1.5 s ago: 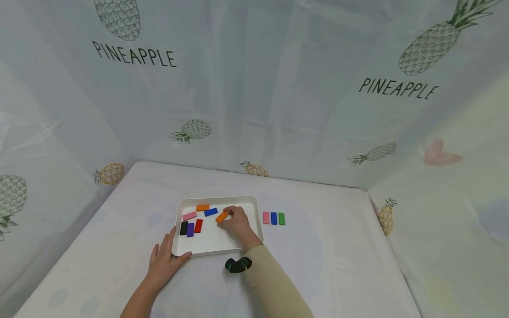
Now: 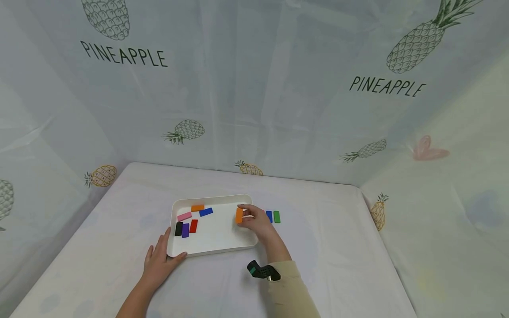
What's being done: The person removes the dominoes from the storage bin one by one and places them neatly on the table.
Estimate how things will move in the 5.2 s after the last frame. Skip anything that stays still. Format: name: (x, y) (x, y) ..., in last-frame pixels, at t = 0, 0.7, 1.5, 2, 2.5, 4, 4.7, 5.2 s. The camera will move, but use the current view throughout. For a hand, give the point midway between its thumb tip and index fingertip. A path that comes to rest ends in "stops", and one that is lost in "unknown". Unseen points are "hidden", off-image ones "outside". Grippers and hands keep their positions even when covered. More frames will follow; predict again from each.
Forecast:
orange domino: (239, 216) (267, 210) (284, 213) stops
right hand: (238, 218) (267, 212) (284, 215) (285, 217) (285, 219) (286, 218) (285, 221) (265, 219)

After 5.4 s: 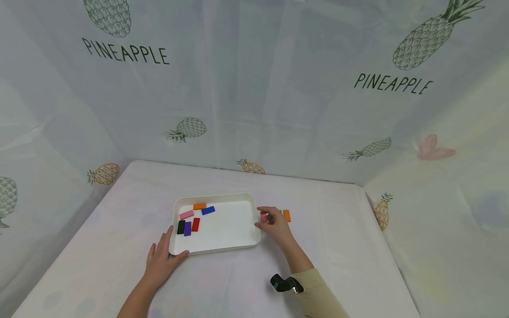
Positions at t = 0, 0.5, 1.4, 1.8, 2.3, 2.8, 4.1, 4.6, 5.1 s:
right hand: (257, 219) (229, 222) (201, 228) (192, 229) (188, 228) (185, 232) (186, 232) (186, 236) (192, 237)

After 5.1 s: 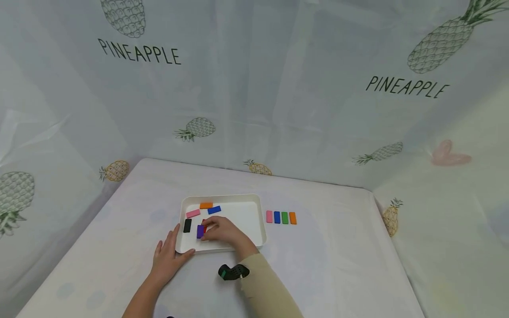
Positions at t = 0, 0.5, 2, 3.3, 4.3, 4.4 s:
purple domino: (200, 231) (212, 235) (253, 227) (287, 223) (304, 218) (304, 217)
right hand: (199, 236) (211, 238) (254, 229) (289, 224) (306, 220) (307, 220)

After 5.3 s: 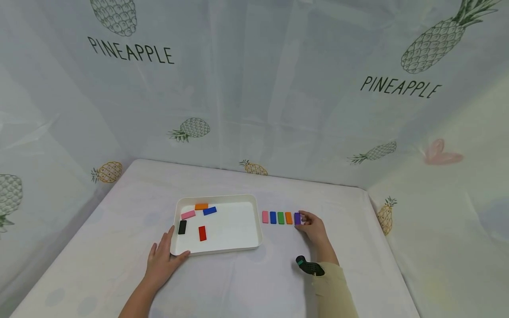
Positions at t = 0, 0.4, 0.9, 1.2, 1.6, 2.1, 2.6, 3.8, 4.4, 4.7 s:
right hand: (300, 221) (300, 221) (300, 221) (301, 221) (301, 221) (301, 222) (301, 222) (267, 222) (238, 224) (223, 226)

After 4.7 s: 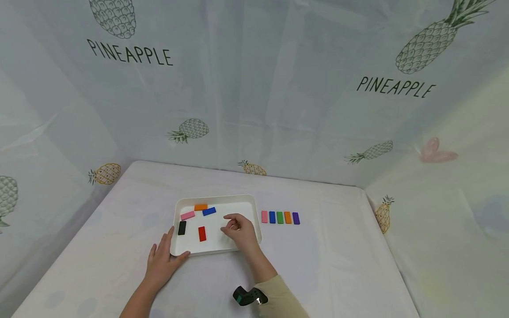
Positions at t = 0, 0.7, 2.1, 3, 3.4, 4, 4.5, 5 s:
red domino: (202, 233) (202, 233) (201, 232) (200, 233) (201, 233) (206, 229) (227, 226) (254, 223)
right hand: (222, 226) (200, 233) (199, 237) (199, 239) (199, 239) (204, 232) (226, 229) (254, 226)

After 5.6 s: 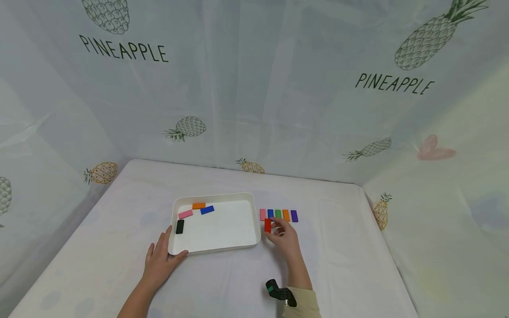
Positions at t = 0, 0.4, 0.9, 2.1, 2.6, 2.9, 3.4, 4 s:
right hand: (268, 229) (265, 233) (264, 234) (265, 233) (261, 228) (243, 229) (212, 232) (188, 232)

